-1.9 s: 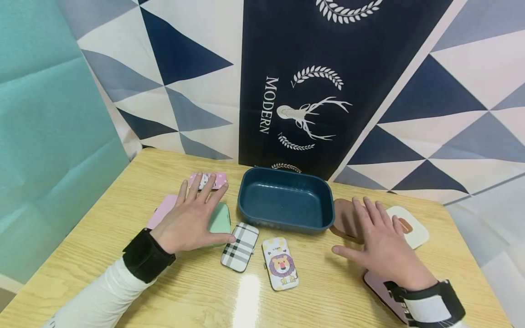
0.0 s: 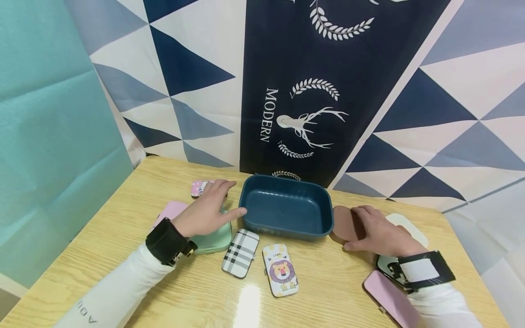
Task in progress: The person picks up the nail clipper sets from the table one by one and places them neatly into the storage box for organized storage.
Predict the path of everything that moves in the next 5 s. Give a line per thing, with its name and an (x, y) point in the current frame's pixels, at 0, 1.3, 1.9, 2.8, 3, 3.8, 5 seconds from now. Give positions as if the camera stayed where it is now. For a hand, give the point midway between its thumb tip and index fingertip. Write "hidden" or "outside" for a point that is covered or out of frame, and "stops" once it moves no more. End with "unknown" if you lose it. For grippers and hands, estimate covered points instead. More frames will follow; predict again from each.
brown square nail clipper case: (348, 225) (347, 225) (347, 224) (355, 209) (352, 204) (317, 197) (299, 210)
right hand: (354, 228) (349, 226) (349, 225) (360, 210) (358, 205) (323, 197) (306, 210)

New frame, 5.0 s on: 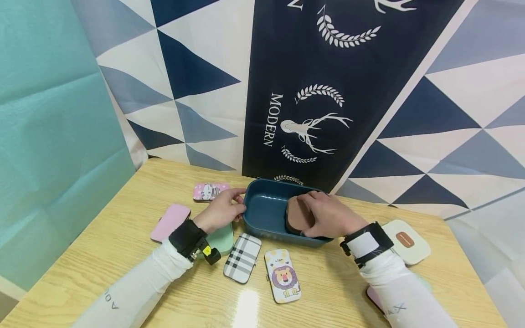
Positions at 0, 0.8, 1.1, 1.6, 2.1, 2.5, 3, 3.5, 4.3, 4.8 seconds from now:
white square case with brown label: (405, 241) (405, 241) (405, 241) (405, 241) (405, 241) (405, 241) (405, 241) (405, 241) (394, 237) (395, 237)
right hand: (308, 214) (308, 218) (308, 218) (309, 218) (317, 210) (335, 202) (359, 199) (380, 206) (397, 240) (403, 245)

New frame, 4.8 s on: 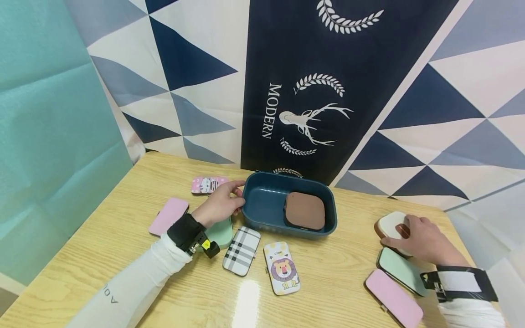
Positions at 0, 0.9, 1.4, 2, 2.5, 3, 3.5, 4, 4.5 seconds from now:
white square case with brown label: (397, 231) (396, 228) (390, 216) (371, 199) (356, 192) (333, 185) (306, 184) (284, 187) (272, 188)
right hand: (403, 238) (401, 236) (398, 224) (378, 208) (362, 201) (340, 185) (314, 184) (291, 186) (278, 189)

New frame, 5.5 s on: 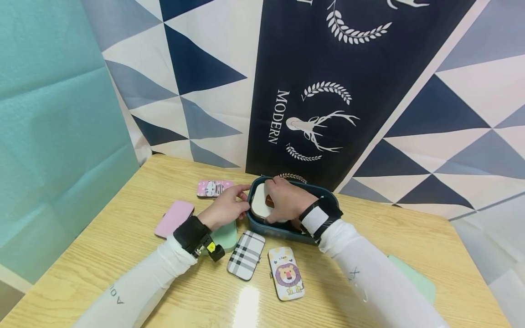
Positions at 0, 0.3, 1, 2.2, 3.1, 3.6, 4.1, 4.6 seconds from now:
right hand: (274, 205) (273, 205) (273, 209) (289, 195) (316, 190) (326, 193) (338, 196) (351, 201)

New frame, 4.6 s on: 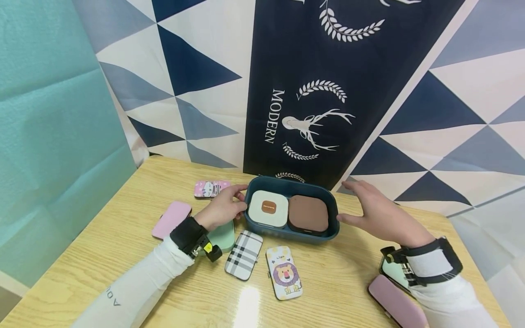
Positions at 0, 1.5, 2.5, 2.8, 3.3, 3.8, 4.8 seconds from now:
mint green rectangular nail clipper case: (395, 272) (395, 272) (407, 275) (405, 275) (403, 272) (402, 271) (399, 261)
right hand: (348, 200) (391, 242) (406, 267) (404, 268) (401, 267) (400, 267) (399, 258)

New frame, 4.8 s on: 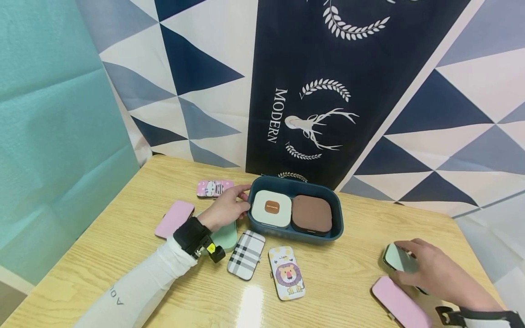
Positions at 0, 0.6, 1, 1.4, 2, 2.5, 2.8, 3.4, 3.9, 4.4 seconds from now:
mint green rectangular nail clipper case: (404, 263) (391, 234) (376, 219) (360, 209) (337, 199) (316, 195) (311, 196) (307, 200) stops
right hand: (403, 259) (391, 232) (376, 218) (361, 208) (340, 200) (320, 197) (315, 198) (312, 202) stops

